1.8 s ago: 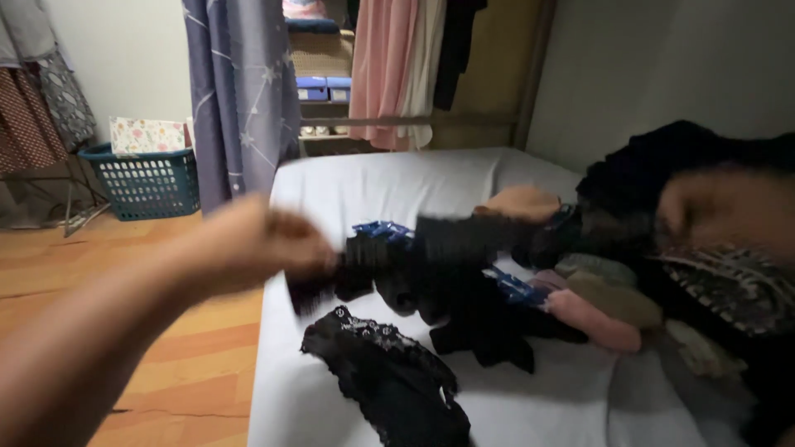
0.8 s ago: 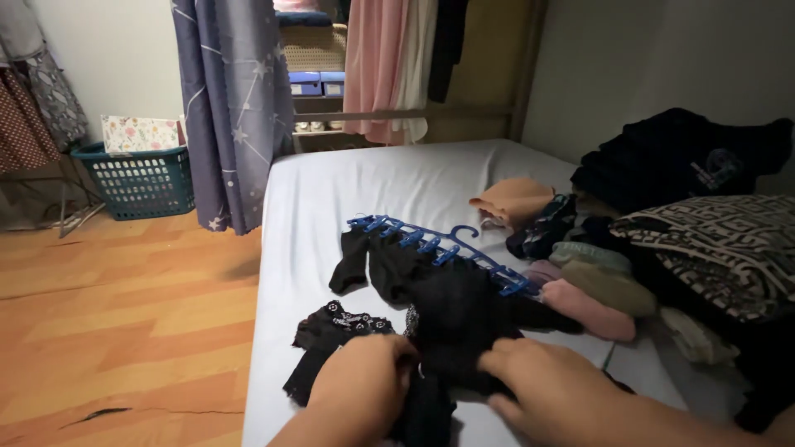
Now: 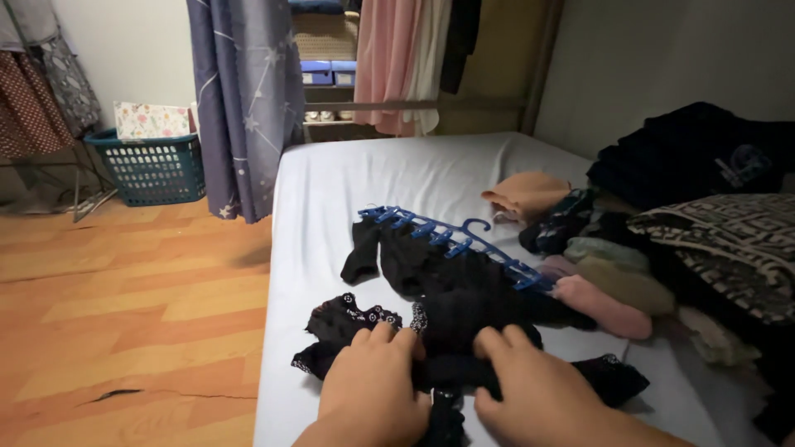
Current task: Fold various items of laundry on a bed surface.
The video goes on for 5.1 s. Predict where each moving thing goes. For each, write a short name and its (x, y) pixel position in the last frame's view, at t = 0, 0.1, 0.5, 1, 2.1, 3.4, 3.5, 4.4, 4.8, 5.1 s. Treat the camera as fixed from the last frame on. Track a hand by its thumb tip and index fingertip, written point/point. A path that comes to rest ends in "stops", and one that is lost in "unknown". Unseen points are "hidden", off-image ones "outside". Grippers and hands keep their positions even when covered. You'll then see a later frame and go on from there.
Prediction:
black underwear with FINETOO waistband: (460, 354) (458, 352) (454, 327) (443, 241) (489, 236) (512, 249) (515, 253) (482, 203) (505, 195) (540, 190)
left hand: (418, 398)/(416, 355) (414, 400)/(408, 354) (392, 363)/(397, 362) (421, 226)/(444, 256) (499, 252)/(467, 225) (476, 229)/(455, 256) (464, 216)/(474, 263) (443, 173)/(460, 189) (464, 168)/(477, 176) (513, 167)/(507, 215)
right hand: (475, 402)/(473, 353) (487, 397)/(493, 356) (514, 305)/(508, 295) (468, 255)/(449, 242) (482, 228)/(468, 219) (502, 194)/(491, 212) (527, 197)/(482, 223) (496, 212)/(479, 209) (541, 153)/(502, 166) (560, 135)/(547, 154)

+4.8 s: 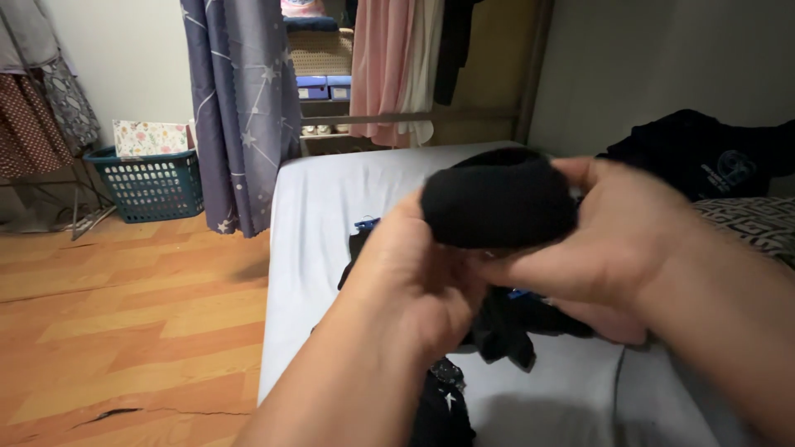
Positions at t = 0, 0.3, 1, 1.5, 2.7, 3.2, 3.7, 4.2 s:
black underwear with FINETOO waistband: (499, 201) (534, 195) (520, 222) (522, 230) (564, 176) (477, 217) (492, 233) (440, 306)
left hand: (455, 176)/(469, 183) (506, 174)/(501, 222) (453, 199)/(485, 227) (455, 205)/(472, 237) (469, 200)/(459, 244) (436, 201)/(443, 229) (413, 237)/(417, 235) (418, 324)/(409, 282)
right hand: (534, 156)/(495, 171) (553, 138)/(540, 157) (547, 201)/(524, 202) (554, 188)/(517, 200) (612, 99)/(587, 120) (555, 214)/(535, 234) (555, 213)/(483, 234) (488, 308)/(459, 343)

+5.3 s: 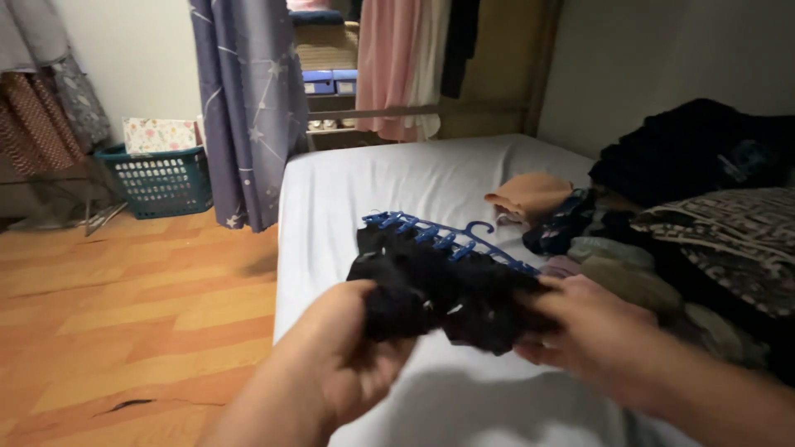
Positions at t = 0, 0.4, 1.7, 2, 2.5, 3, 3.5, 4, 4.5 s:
black lace underwear: (441, 304) (502, 336) (496, 321) (469, 370) (460, 279) (429, 250) (439, 275) (461, 267) (450, 234)
left hand: (390, 299)/(404, 295) (490, 321)/(451, 274) (472, 244)/(474, 265) (494, 302)/(474, 314) (397, 154)/(407, 166) (287, 182)/(322, 174) (299, 237)/(309, 253) (440, 116)/(444, 138) outside
right hand: (523, 310)/(513, 297) (515, 284)/(503, 295) (569, 240)/(528, 239) (525, 271)/(490, 251) (546, 250)/(535, 270) (628, 202)/(604, 200) (651, 202)/(635, 215) (505, 122)/(449, 166) (457, 276)/(442, 277)

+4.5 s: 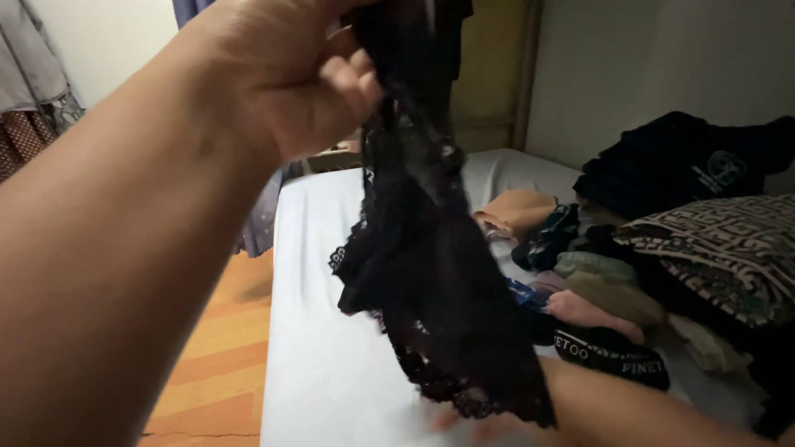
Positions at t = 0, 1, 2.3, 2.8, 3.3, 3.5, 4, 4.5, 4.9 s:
black lace underwear: (429, 261) (430, 280) (443, 280) (450, 277) (451, 421) (448, 421) (448, 410) (438, 408) (460, 400)
left hand: outside (270, 238)/(286, 246) (287, 202)/(310, 223) (304, 215)/(308, 227) (312, 425)/(310, 425) (367, 412)/(353, 384) (396, 425)/(406, 415) (399, 392)/(387, 389) (418, 398)/(425, 387)
right hand: (442, 299)/(429, 301) (572, 242)/(582, 239) (606, 155)/(607, 186) (604, 193)/(630, 204) (597, 420)/(640, 424) (552, 433)/(539, 396) (504, 431)/(496, 418) outside/(460, 414) (505, 405)/(488, 376)

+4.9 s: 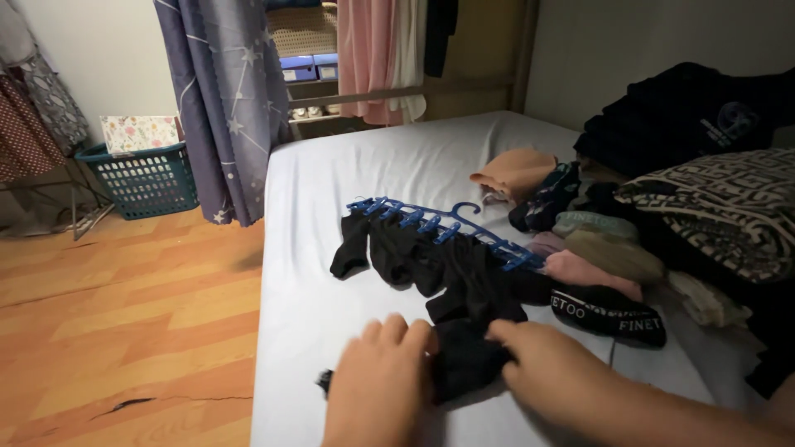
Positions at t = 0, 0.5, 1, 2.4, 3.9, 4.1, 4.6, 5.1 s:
black lace underwear: (462, 363) (463, 312) (437, 290) (469, 306) (456, 309) (470, 301) (492, 301) (516, 280)
left hand: (420, 360)/(427, 349) (441, 363)/(435, 366) (418, 327)/(422, 349) (455, 263)/(443, 286) (429, 299)/(427, 322) (429, 279)/(442, 313) (472, 268)/(475, 280) (496, 273)/(481, 299)
right hand: (508, 367)/(491, 339) (490, 321)/(471, 311) (487, 300)/(477, 290) (487, 294)/(469, 300) (493, 298)/(481, 298) (498, 295)/(483, 288) (495, 260)/(480, 270) (530, 247)/(496, 253)

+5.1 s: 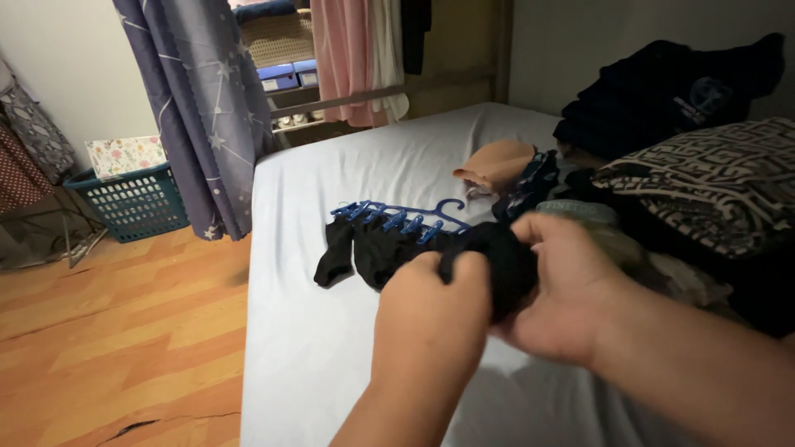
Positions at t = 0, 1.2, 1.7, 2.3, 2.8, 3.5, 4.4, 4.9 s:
black lace underwear: (494, 267) (481, 291) (454, 283) (454, 282) (452, 292) (421, 273) (589, 235) (622, 253)
left hand: (471, 262)/(460, 289) (424, 282)/(419, 318) (375, 261)/(386, 277) (411, 259)/(406, 264) (406, 267)/(425, 284) (351, 219)/(385, 249) (391, 345)/(402, 358) (454, 386)/(460, 381)
right hand: (508, 233)/(475, 242) (496, 247)/(485, 258) (476, 242)/(468, 243) (452, 251)/(436, 263) (458, 225)/(438, 266) (443, 255)/(421, 269) (608, 211)/(583, 222) (632, 245)/(655, 238)

